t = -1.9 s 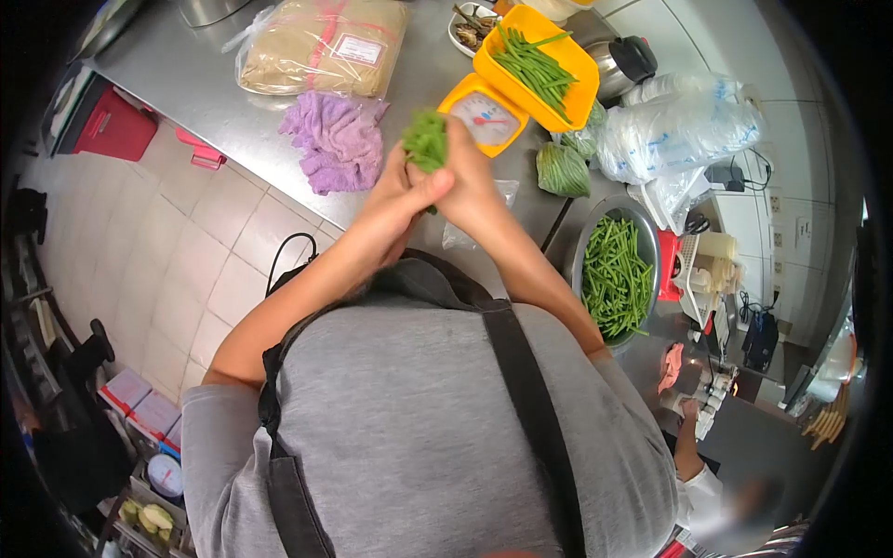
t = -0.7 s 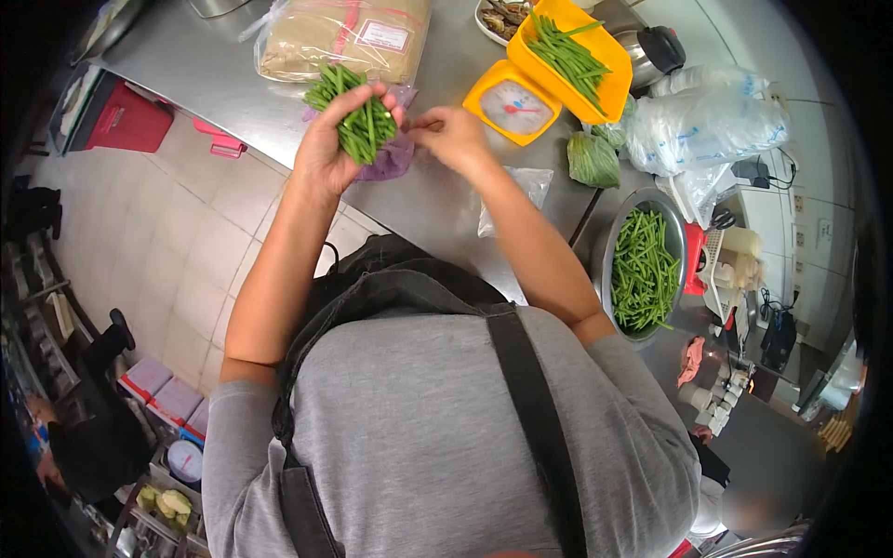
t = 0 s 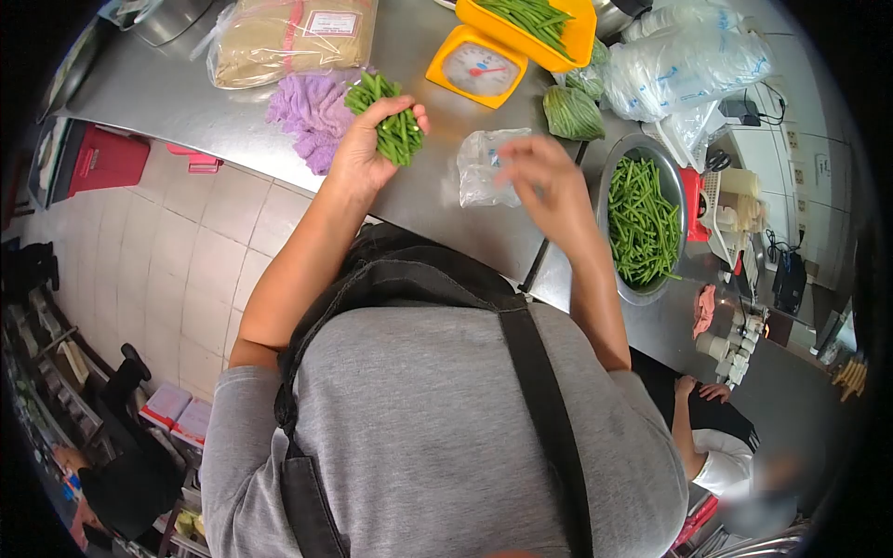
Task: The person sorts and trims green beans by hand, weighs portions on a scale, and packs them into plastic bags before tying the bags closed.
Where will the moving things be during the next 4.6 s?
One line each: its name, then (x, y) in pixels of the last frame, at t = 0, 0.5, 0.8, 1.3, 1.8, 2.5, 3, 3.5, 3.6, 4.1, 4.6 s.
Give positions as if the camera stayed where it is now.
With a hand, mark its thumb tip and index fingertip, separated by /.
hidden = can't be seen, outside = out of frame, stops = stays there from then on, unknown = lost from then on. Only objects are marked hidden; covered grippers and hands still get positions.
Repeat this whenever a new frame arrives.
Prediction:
clear plastic bag: (488, 167) (490, 144) (485, 112) (465, 124) (436, 130) (423, 143) (442, 153) (449, 141) (455, 138) (489, 127) (463, 94)
bunch of green beans: (386, 120) (473, 157) (465, 178) (441, 171) (433, 173) (422, 142) (456, 169) (438, 153) (439, 140) (458, 134) (458, 151)
left hand: (403, 99)/(403, 95) (494, 190)/(491, 164) (461, 201)/(467, 166) (466, 185)/(463, 160) (457, 169)/(456, 171) (446, 132)/(444, 127) (450, 170)/(449, 160) (437, 168)/(444, 151) (423, 156)/(434, 137) (451, 118)/(460, 107) (428, 70)/(440, 60)
right hand: (507, 179)/(493, 168) (503, 161)/(490, 134) (484, 168)/(457, 144) (468, 183)/(445, 142) (465, 189)/(462, 177) (472, 156)/(469, 144) (430, 202)/(420, 209) (478, 149)/(469, 132) (492, 151)/(475, 134) (522, 148)/(509, 104) (584, 20)/outside

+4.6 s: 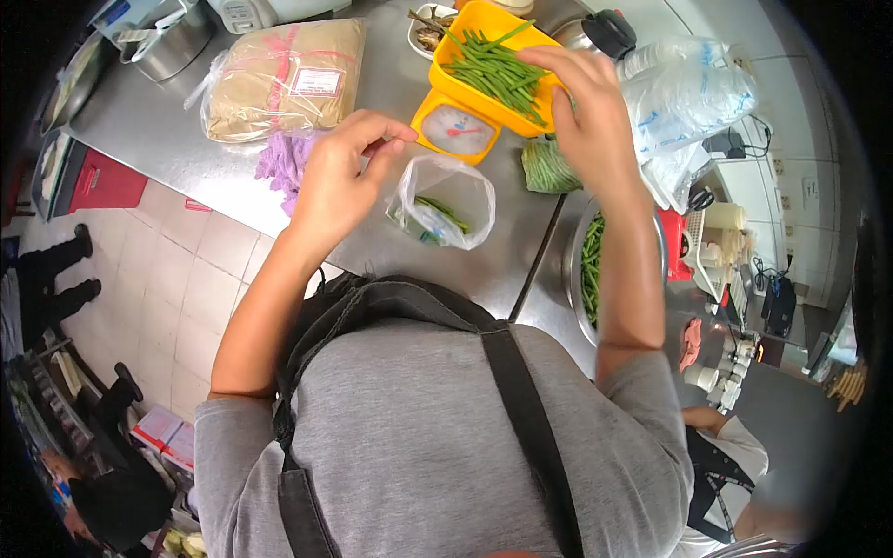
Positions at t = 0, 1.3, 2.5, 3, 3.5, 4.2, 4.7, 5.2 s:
bunch of green beans: (497, 73) (488, 68) (576, 17) (500, 183) (440, 296) (409, 291) (359, 265) (347, 208)
left hand: (398, 149)/(409, 139) (277, 200)/(282, 191) (344, 145)/(350, 128) (466, 159)/(473, 143) (466, 197)/(489, 266) (413, 280)/(434, 246) (337, 234)/(362, 222) (318, 170)/(337, 165)
right hand: (552, 87)/(529, 61) (491, 99)/(493, 30) (561, 0)/outside (494, 177)/(451, 149) (477, 315)/(382, 285) (383, 313)/(362, 279) (407, 238)/(373, 236) (383, 247)/(371, 229)

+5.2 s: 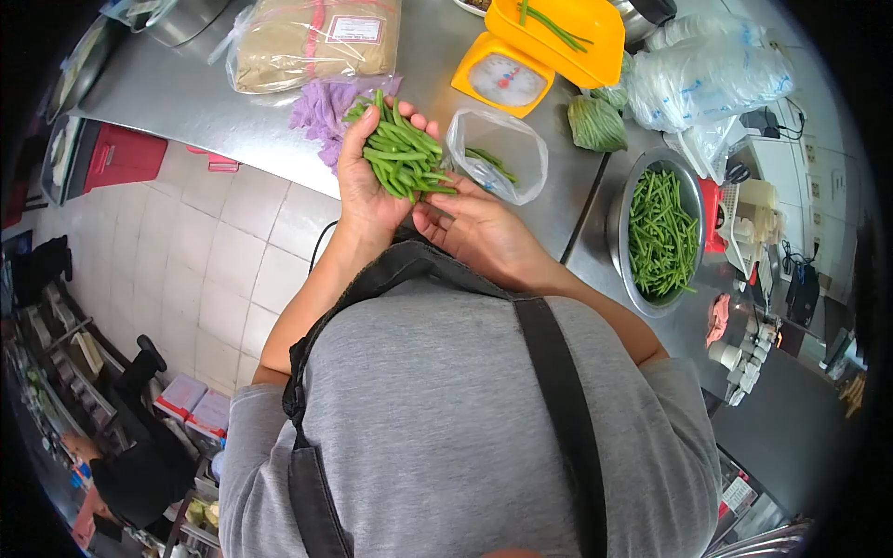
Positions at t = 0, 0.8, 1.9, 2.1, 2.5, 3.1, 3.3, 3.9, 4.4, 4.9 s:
clear plastic bag: (497, 156) (497, 156) (497, 156) (497, 156) (521, 201) (523, 179) (527, 180) (518, 150) (553, 150) (535, 150)
bunch of green beans: (399, 151) (396, 182) (385, 181) (369, 145) (567, 158) (558, 113) (539, 139) (503, 176) (509, 165) (518, 148)
left hand: (369, 109)/(388, 105) (377, 140)/(398, 139) (377, 139)/(392, 134) (381, 109)/(387, 100) (567, 184)/(586, 153) (560, 143)/(560, 110) (553, 158)/(554, 129) (488, 164)/(500, 155) (524, 139)/(514, 128) outside
right hand: (441, 190)/(425, 172) (434, 137)/(434, 128) (419, 191)/(408, 171) (528, 175)/(526, 155) (514, 193)/(520, 163) (529, 176)/(533, 123) (535, 180)/(540, 126) (530, 186)/(523, 109) (569, 183)/(570, 104) (570, 195)/(561, 130)

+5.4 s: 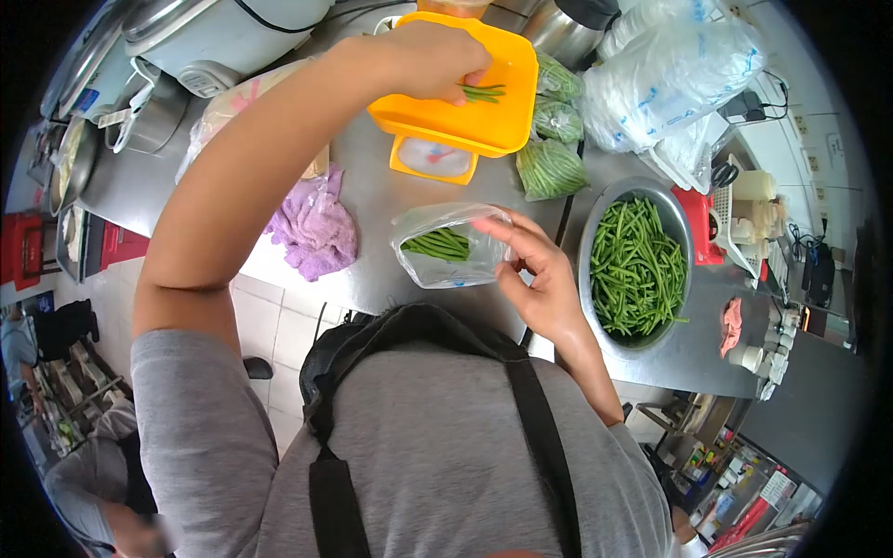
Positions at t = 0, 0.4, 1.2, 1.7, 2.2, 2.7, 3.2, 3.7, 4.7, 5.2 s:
clear plastic bag: (449, 246) (452, 242) (442, 248) (461, 263) (462, 294) (444, 311) (447, 330) (429, 300) (404, 286) (419, 290)
left hand: (455, 100)/(467, 79) (468, 86)/(479, 75) (480, 100)/(489, 89) (464, 252)/(475, 227) (425, 286)/(432, 273) (451, 290)/(470, 263) (472, 315)/(489, 318) (437, 281)/(442, 253) (399, 242)/(415, 241) (408, 275)/(424, 247)
right hand: (507, 269)/(480, 221) (499, 252)/(489, 211) (482, 256)/(481, 213) (471, 284)/(472, 209) (502, 309)/(505, 235) (453, 343)/(456, 274) (439, 286)/(455, 237) (409, 284)/(408, 259) (411, 271)/(416, 242) (426, 260)/(425, 251)

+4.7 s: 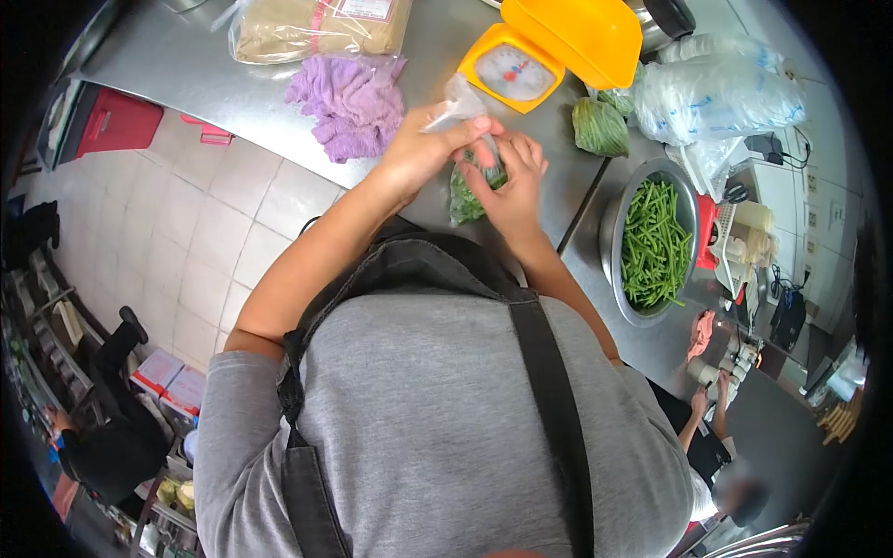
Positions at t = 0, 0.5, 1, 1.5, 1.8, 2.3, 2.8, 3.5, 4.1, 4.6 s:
clear plastic bag: (474, 174) (480, 188) (476, 199) (538, 182) (494, 196) (496, 190) (474, 234) (492, 210) (485, 152) (475, 175)
left hand: (490, 125)/(496, 134) (469, 171)/(495, 147) (489, 191)/(518, 152) (381, 126)/(405, 112) (476, 166)/(517, 162) (467, 167)/(473, 153) (507, 191)/(516, 193) (509, 183)/(514, 174) (488, 164)/(481, 158) (469, 166)/(467, 160)
right hand: (467, 170)/(481, 142) (481, 166)/(486, 155) (473, 165)/(483, 148) (524, 178)/(532, 165) (499, 181)/(508, 163) (499, 183)/(503, 174) (508, 190)/(512, 178) (522, 162)/(516, 154) (502, 162)/(499, 154) (487, 177)/(485, 176)

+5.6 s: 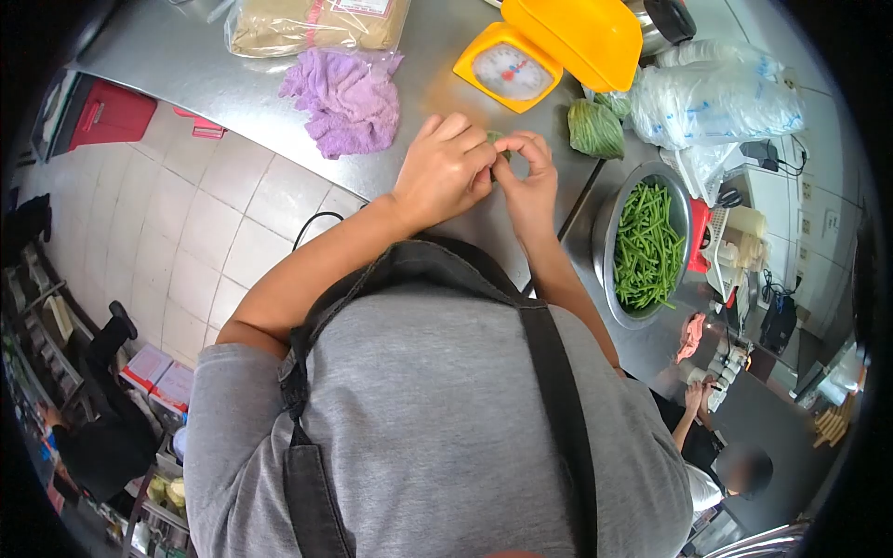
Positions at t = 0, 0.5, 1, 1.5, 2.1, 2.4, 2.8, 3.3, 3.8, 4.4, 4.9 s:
clear plastic bag: (497, 153) (485, 216) (622, 85) (599, 100) stops
purple cloth: (343, 100) (343, 100) (356, 87) (381, 122) (321, 106) (325, 107) (322, 105) (330, 106) (325, 104) (329, 113) (367, 116)
tied bag of green beans: (596, 128) (596, 128) (592, 125) (585, 154) stops
clear plastic bag: hidden hidden hidden hidden hidden hidden hidden hidden (773, 74) (678, 190) (531, 163)
left hand: (478, 165)/(485, 160) (506, 166)/(512, 160) (379, 126)/(392, 103) (403, 175)/(401, 168) (339, 91)/(319, 113) (338, 90)/(318, 115) (336, 92)/(316, 115) (329, 90)/(314, 112) (330, 90)/(313, 109) (335, 91)/(320, 99) (489, 202)/(522, 187)
right hand: (496, 154)/(494, 146) (517, 176)/(497, 168) (631, 106)/(651, 106) (430, 168)/(431, 150) (693, 271)/(696, 263) (666, 250)/(680, 253) (663, 213)/(672, 196) (751, 54)/(755, 51) (781, 57)/(777, 52) (774, 222)/(781, 221) (681, 265)/(700, 241)

